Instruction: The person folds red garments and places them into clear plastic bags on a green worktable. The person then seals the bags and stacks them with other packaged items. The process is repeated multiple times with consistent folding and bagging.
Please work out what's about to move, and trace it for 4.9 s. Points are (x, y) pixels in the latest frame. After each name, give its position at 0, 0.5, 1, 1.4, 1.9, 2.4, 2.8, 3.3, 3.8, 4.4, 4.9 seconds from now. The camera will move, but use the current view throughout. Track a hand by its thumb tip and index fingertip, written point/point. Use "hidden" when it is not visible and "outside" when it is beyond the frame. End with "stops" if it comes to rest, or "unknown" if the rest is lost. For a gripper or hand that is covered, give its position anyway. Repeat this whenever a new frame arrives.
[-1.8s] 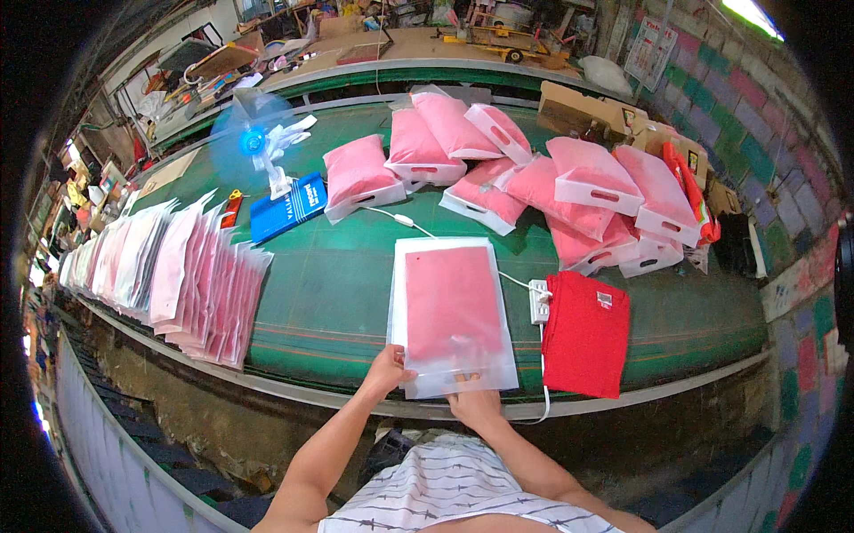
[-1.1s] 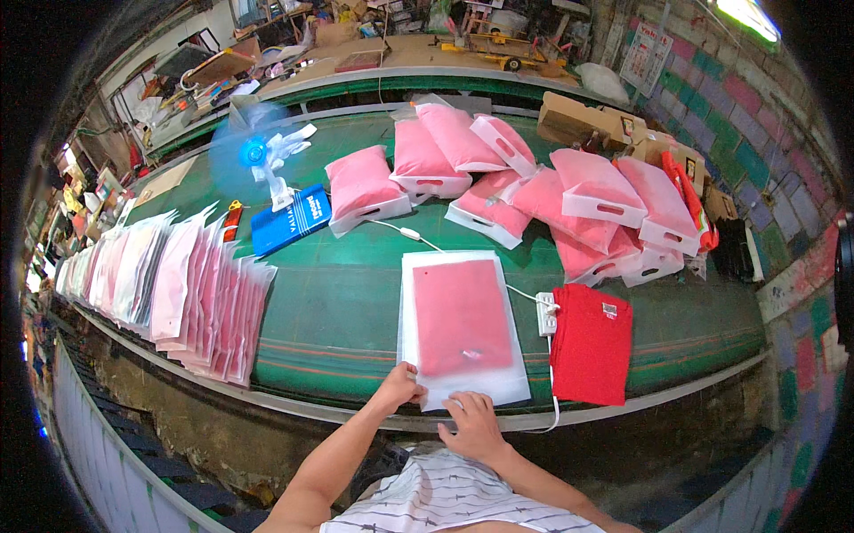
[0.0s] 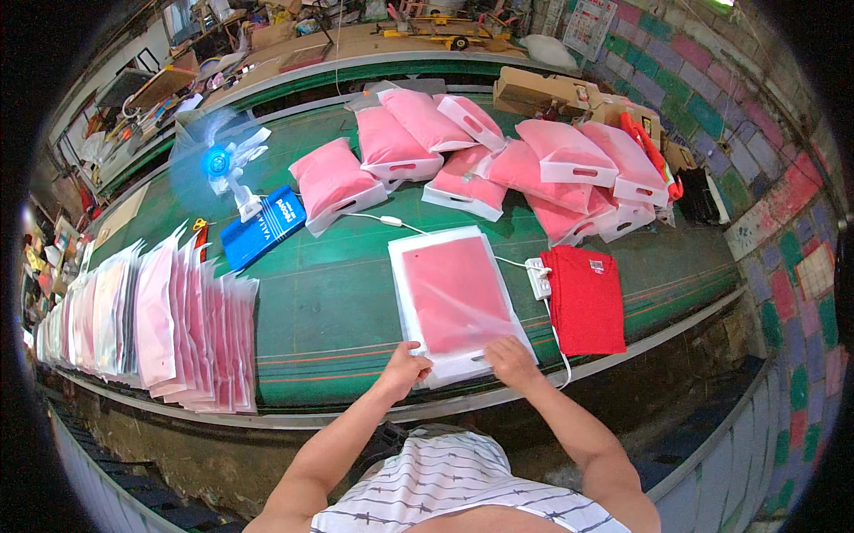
frosted plastic bag containing a red shirt: (462, 302) (459, 305) (460, 301) (499, 326) (430, 379) (353, 358) (351, 365) (292, 324) (142, 290) (151, 308) (151, 308)
left hand: (431, 363)/(419, 345) (429, 362)/(424, 364) (440, 330)/(443, 334) (483, 350)/(478, 345) (352, 328)/(376, 321) (327, 388)/(327, 370) (320, 413)/(322, 386) (265, 382)/(255, 348) (128, 349)/(113, 323) (144, 365)/(136, 354) (284, 380)/(282, 369)
right hand: (492, 362)/(490, 354) (538, 348)/(532, 339) (532, 311)/(518, 326) (532, 305)/(527, 263) (482, 354)/(476, 337) (380, 350)/(390, 332) (381, 413)/(387, 374) (335, 364)/(333, 325) (171, 326)/(167, 281) (215, 332)/(224, 319) (451, 349)/(452, 350)

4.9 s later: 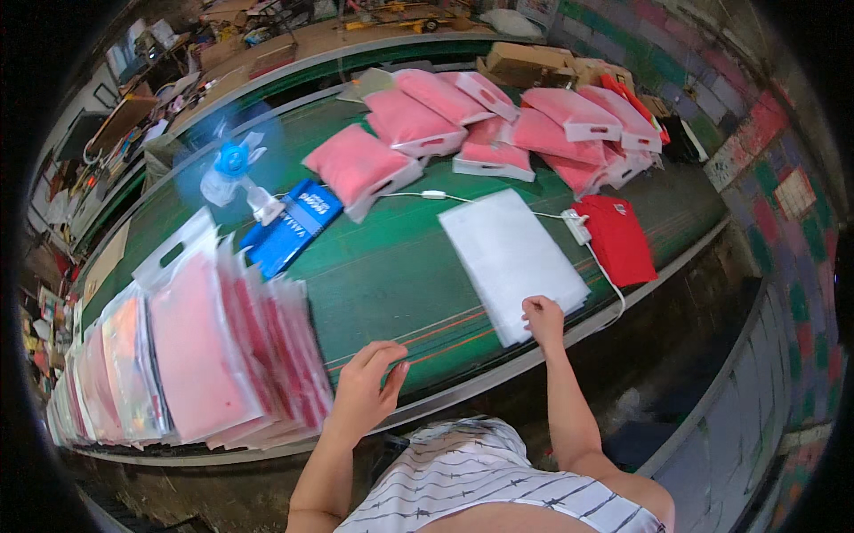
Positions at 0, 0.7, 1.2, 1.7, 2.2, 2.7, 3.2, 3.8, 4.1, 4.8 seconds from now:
folded red shirt: (618, 240) (618, 240) (618, 240) (601, 249) (614, 242) (629, 237) (624, 302) (536, 261) (524, 279) (522, 255)
left hand: (403, 367)/(402, 354) (496, 350)/(495, 336) (557, 324)/(554, 317) (601, 287)/(607, 298) (615, 283)/(619, 291) (640, 257)/(636, 259) (606, 308)/(600, 300) (497, 285)/(515, 279) (511, 319)/(499, 312) (546, 285)/(534, 299)
right hand: (524, 303)/(523, 304) (560, 294)/(570, 283) (628, 271)/(629, 271) (635, 278)/(639, 276) (644, 273)/(640, 270) (661, 257)/(656, 252) (644, 270)/(629, 267) (574, 282)/(552, 283) (574, 288)/(565, 281) (541, 320)/(543, 302)

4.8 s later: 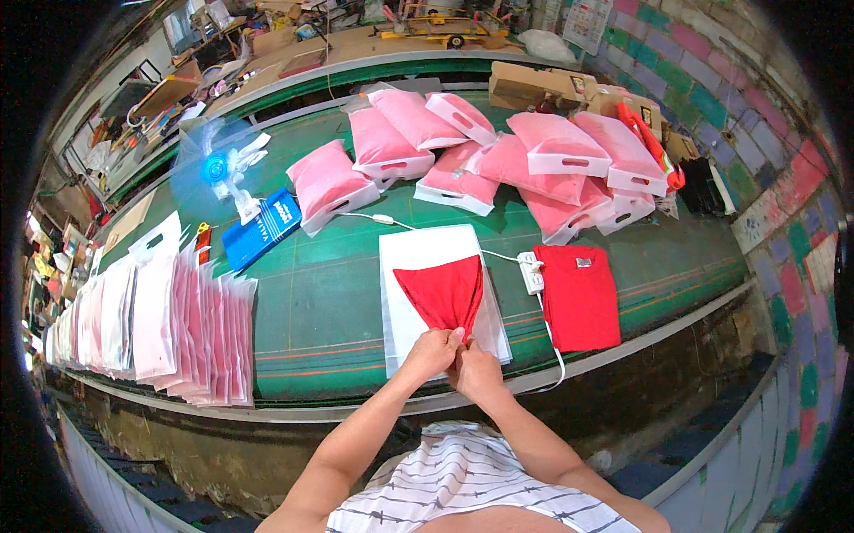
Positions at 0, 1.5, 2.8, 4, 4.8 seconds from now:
folded red shirt: (444, 296) (491, 375) (453, 282) (444, 295) (447, 296)
frosted plastic bag with handle: (440, 296) (444, 299) (459, 299) (447, 310) (451, 308)
left hand: (460, 332)/(451, 343) (419, 360)/(442, 330) (457, 375)/(488, 345) (423, 373)/(412, 362) (417, 367)/(416, 361)
right hand: (447, 367)/(458, 349) (547, 395)/(543, 376) (470, 340)/(474, 331) (441, 368)/(434, 344) (428, 386)/(425, 370)

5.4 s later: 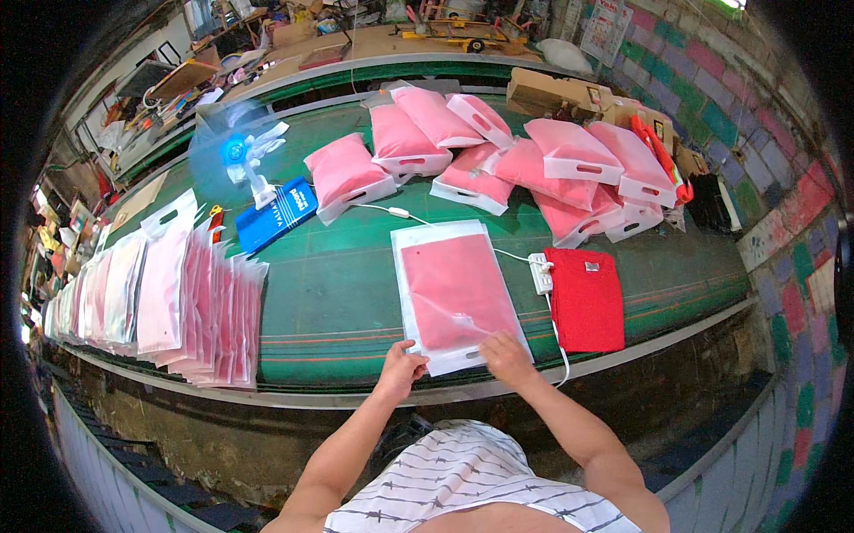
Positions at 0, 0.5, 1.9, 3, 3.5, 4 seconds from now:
folded red shirt: (458, 289) (462, 294) (426, 320) (337, 283) (144, 287) (156, 288)
frosted plastic bag with handle: (462, 298) (464, 300) (425, 311) (337, 269) (146, 272) (158, 281)
left hand: (426, 358)/(415, 342) (428, 357)/(429, 348) (379, 329)/(388, 329) (300, 334)/(294, 306) (122, 310)/(111, 296) (167, 328)/(164, 321)
right hand: (488, 357)/(487, 351) (548, 342)/(544, 334) (463, 321)/(464, 303) (382, 315)/(375, 279) (177, 290)/(174, 253) (232, 306)/(242, 282)

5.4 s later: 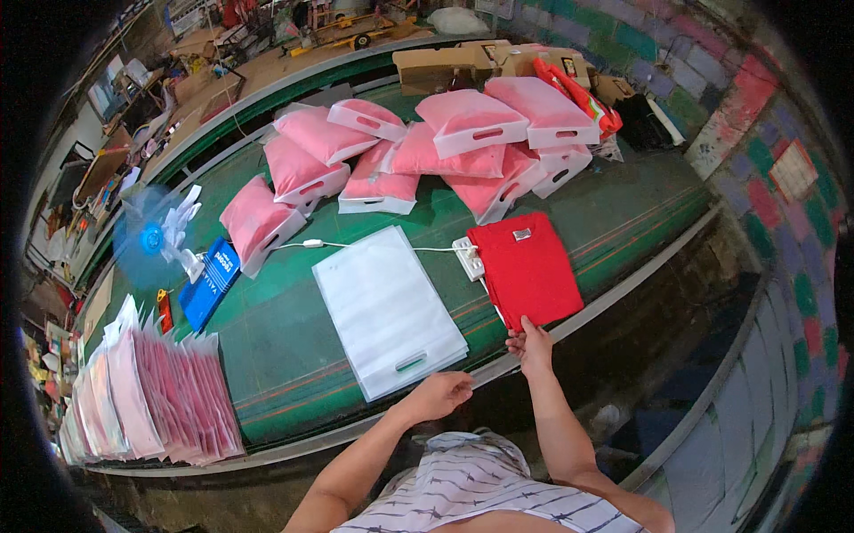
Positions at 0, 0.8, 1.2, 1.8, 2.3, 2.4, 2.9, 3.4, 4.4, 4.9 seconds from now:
folded red shirt: (526, 270) (536, 261) (540, 263) (528, 305) (507, 323) (485, 336) (378, 296) (380, 322) (382, 308) (393, 316)
left hand: (471, 394)/(473, 383) (511, 309)/(523, 317) (521, 288)/(514, 277) (471, 327)/(479, 314) (460, 350)/(445, 329) (441, 361)/(423, 336) (302, 338)/(330, 323) (369, 363)/(373, 354) (398, 343)/(390, 350) (381, 355)/(378, 355)
right hand: (525, 315)/(519, 324) (522, 305)/(516, 316) (527, 314)/(521, 318) (566, 273)/(543, 265) (559, 274)/(536, 272) (527, 297)/(513, 293) (433, 327)/(433, 306) (440, 332)/(452, 319) (413, 363)/(415, 323) (428, 330)/(430, 327)

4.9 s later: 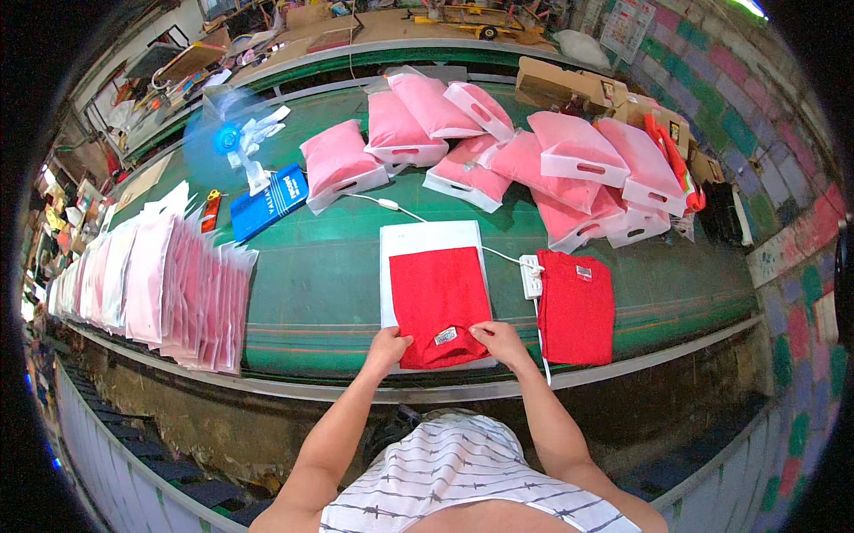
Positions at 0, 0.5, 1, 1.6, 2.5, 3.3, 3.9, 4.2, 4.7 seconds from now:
folded red shirt: (439, 305) (437, 305) (430, 286) (444, 292) (470, 385) (468, 343) (434, 274) (434, 287) (434, 281)
frosted plastic bag with handle: (431, 240) (431, 240) (431, 240) (424, 296) (434, 287) (436, 285) (441, 293) (440, 304) (438, 300)
left hand: (410, 337)/(406, 336) (417, 341)/(406, 331) (438, 322)/(429, 318) (416, 360)/(416, 355) (406, 337)/(422, 317) (438, 346)/(471, 314) (433, 372)/(466, 346) (410, 348)/(406, 321) (407, 339)/(398, 314)
right hand: (465, 331)/(467, 329) (464, 335)/(474, 327) (438, 352)/(447, 336) (453, 339)/(464, 334) (541, 417)/(530, 396) (484, 384)/(487, 374) (453, 344)/(452, 329) (433, 353)/(434, 325) (415, 338)/(434, 303)

